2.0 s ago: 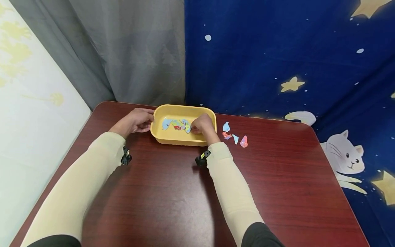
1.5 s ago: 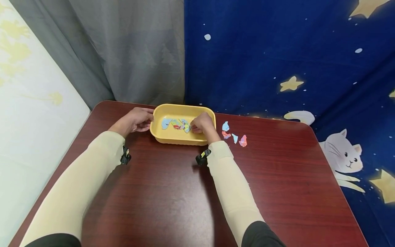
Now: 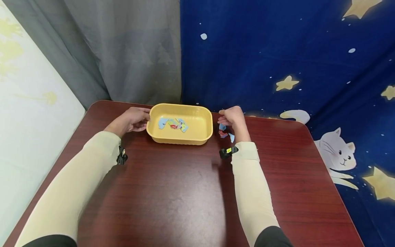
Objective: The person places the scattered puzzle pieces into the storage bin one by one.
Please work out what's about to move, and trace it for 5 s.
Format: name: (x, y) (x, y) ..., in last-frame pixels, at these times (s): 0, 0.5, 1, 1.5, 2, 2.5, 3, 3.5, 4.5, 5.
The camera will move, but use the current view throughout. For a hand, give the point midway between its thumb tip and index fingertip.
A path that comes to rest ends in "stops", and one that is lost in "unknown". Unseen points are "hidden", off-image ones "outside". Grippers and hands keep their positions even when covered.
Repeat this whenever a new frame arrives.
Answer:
small red and pink puzzle piece: (223, 134) (223, 134) (223, 134) (223, 134) (221, 133) (221, 133) (220, 133) (220, 132) (222, 116) (216, 113)
right hand: (217, 113) (221, 124) (220, 133) (220, 134) (219, 137) (219, 137) (219, 137) (221, 132) (222, 114) (217, 111)

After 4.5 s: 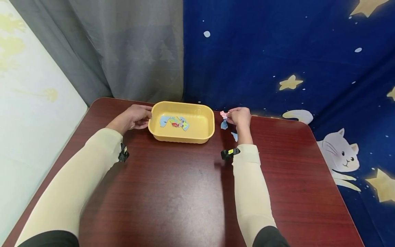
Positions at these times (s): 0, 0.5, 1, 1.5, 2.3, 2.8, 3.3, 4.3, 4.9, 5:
small red and pink puzzle piece: (224, 115) (218, 112) (210, 111) (201, 113) (192, 116) (190, 119) stops
right hand: (224, 113) (219, 110) (210, 108) (201, 111) (192, 113) (193, 115) (191, 119) (195, 111) (206, 107) (208, 107)

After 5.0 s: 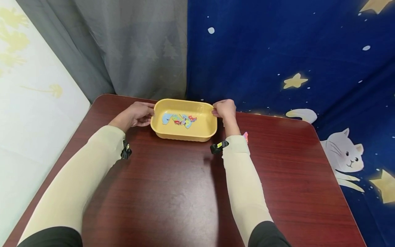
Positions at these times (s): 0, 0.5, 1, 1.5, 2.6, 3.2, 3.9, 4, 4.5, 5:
light blue puzzle piece: (226, 123) (226, 123) (226, 123) (226, 122) (225, 120) (226, 119) (228, 113) (229, 112) (226, 109) (215, 108)
right hand: (211, 105) (222, 110) (225, 119) (222, 125) (222, 125) (226, 118) (229, 111) (230, 110) (227, 107) (217, 105)

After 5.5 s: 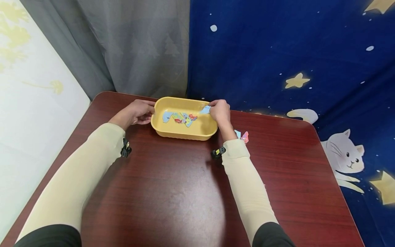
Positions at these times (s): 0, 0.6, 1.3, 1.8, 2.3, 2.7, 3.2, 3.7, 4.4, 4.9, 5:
light blue puzzle piece: (206, 110) (198, 119) stops
right hand: (208, 107) (201, 114) (198, 116) (199, 114) (207, 110) (210, 107) (223, 110) (233, 116) (241, 129) (244, 133) (244, 133)

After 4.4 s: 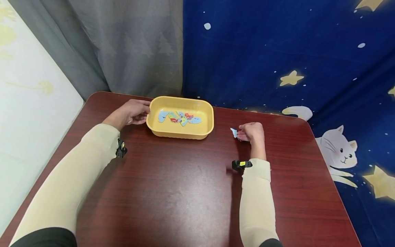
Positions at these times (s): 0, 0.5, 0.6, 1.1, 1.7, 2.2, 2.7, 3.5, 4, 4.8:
pink and purple puzzle piece: (241, 136) (241, 135) (241, 135) (241, 134) (240, 135) (240, 138) (240, 135) (237, 117) (230, 111) (216, 107)
right hand: (237, 127) (240, 131) (240, 132) (238, 132) (238, 134) (239, 133) (240, 129) (238, 113) (232, 109) (216, 107)

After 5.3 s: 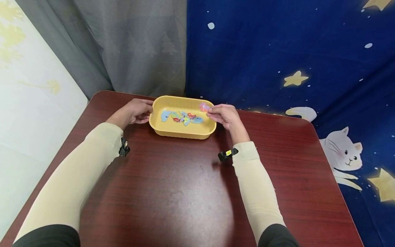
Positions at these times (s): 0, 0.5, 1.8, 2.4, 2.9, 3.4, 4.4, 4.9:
pink and purple puzzle piece: (205, 108) (194, 112) (174, 122) (172, 123) (169, 124) stops
right hand: (206, 110) (196, 111) (175, 120) (174, 121) (172, 123) (171, 126) (182, 112) (198, 105)

